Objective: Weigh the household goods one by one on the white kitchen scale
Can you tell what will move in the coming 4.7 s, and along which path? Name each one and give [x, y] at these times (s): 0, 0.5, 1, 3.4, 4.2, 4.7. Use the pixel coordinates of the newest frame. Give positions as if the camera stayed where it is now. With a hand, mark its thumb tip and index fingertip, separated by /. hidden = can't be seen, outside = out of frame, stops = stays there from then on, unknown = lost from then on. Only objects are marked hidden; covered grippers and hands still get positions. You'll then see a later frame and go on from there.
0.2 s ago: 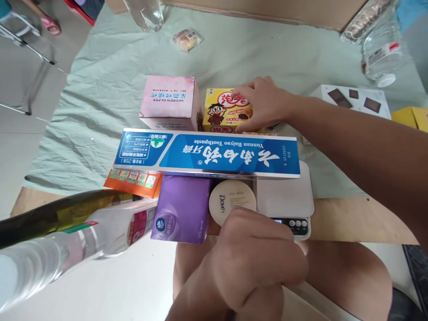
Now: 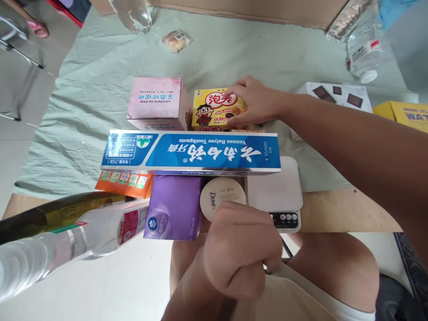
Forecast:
black smartphone: hidden [253, 90] [260, 90] [270, 102] stops
left hand: [265, 245]/[262, 274] [279, 239]/[282, 260] [281, 231]/[281, 254] [273, 237]/[279, 253] [272, 235]/[273, 253] [270, 238]/[274, 261]
right hand: [227, 126]/[223, 97] [240, 117]/[238, 96] [237, 126]/[244, 92] [257, 93]/[264, 90] [235, 88]/[241, 66] [223, 107]/[226, 91]

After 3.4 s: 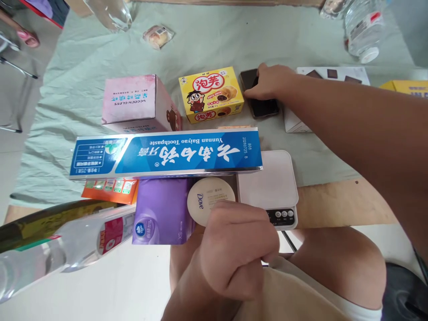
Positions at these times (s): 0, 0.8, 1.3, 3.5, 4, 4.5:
yellow cartoon puff snack box: [211, 94] [211, 94] [210, 104] [242, 112] stops
white Su-per Meal box: [328, 87] [328, 87] [328, 87] [392, 118] [332, 178] [312, 184]
left hand: [254, 244]/[257, 264] [252, 242]/[251, 263] [249, 246]/[251, 273] unknown
right hand: [245, 85]/[253, 81] [219, 81]/[224, 57] [208, 104]/[212, 86] outside [413, 248]/[397, 205] [413, 199]/[379, 191]

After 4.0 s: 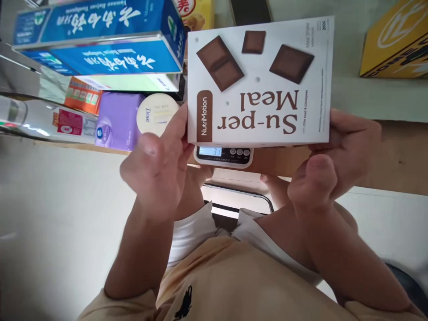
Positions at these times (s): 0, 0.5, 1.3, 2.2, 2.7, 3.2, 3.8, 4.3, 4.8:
white Su-per Meal box: [259, 82] [238, 94] [238, 94] [257, 102] outside outside outside outside outside
large yellow WATER box: [396, 40] [396, 40] [396, 40] [396, 40] [396, 40] [396, 40] [396, 40] [396, 40] outside
right hand: [314, 157]/[324, 111] [367, 120]/[336, 120] [362, 115]/[340, 114] [303, 107]/[313, 85] outside outside outside outside [399, 56]/outside

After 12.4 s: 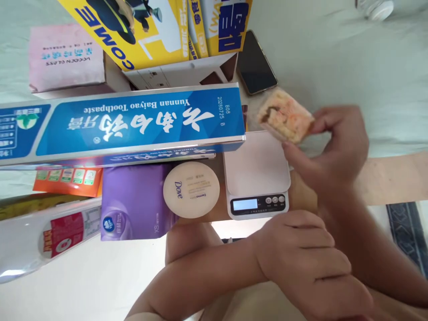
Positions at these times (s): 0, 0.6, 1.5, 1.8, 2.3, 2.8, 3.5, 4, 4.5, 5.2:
small pastry in clear wrapper: [285, 116] [287, 174] [304, 178] [330, 164] [306, 174] stops
brown cocoa wafer packet: hidden [240, 121] [240, 121] [240, 121] [240, 121] [240, 121] [264, 99] [269, 156] [269, 156] [271, 159]
left hand: outside/[322, 277] [294, 215]/[281, 169] [330, 253]/[319, 183] [324, 235]/[322, 189] [324, 234]/[313, 195] [358, 255]/[324, 216] [363, 277]/[326, 237] [305, 219]/[291, 195] [293, 214]/[290, 176] [290, 214]/[287, 183]
right hand: [279, 142]/[302, 135] [322, 181]/[312, 179] [277, 186]/[290, 157] [307, 173]/[322, 145] [326, 157]/[319, 150] [278, 142]/[282, 125] [284, 92]/[288, 72] [308, 141]/[309, 126] [308, 152]/[306, 140] [273, 172]/[269, 149]

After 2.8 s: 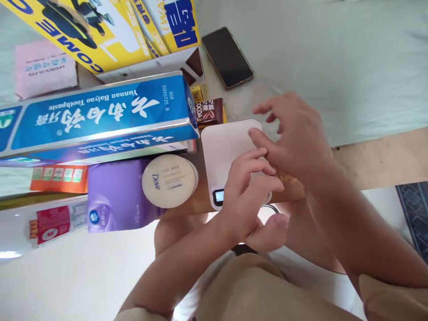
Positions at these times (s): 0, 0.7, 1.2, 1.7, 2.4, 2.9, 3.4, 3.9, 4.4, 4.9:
brown cocoa wafer packet: [209, 112] [225, 92] [242, 148] [242, 148] [242, 150] [244, 150] [310, 150] [318, 147] [297, 159] [290, 164]
left hand: [298, 229]/[281, 199] [286, 244]/[277, 216] [252, 199]/[250, 180] [237, 194]/[246, 162] [229, 193]/[244, 168] [237, 213]/[237, 201] [254, 211]/[252, 199] [261, 210]/[252, 195] [260, 220]/[255, 204] [265, 220]/[256, 203]
right hand: [248, 133]/[252, 116] [247, 84]/[249, 65] [277, 130]/[277, 114] [279, 141]/[276, 129] [248, 163]/[241, 141] [248, 160]/[241, 137] [299, 159]/[317, 124] [295, 158]/[313, 127] [279, 161]/[290, 137] [299, 143]/[306, 122]

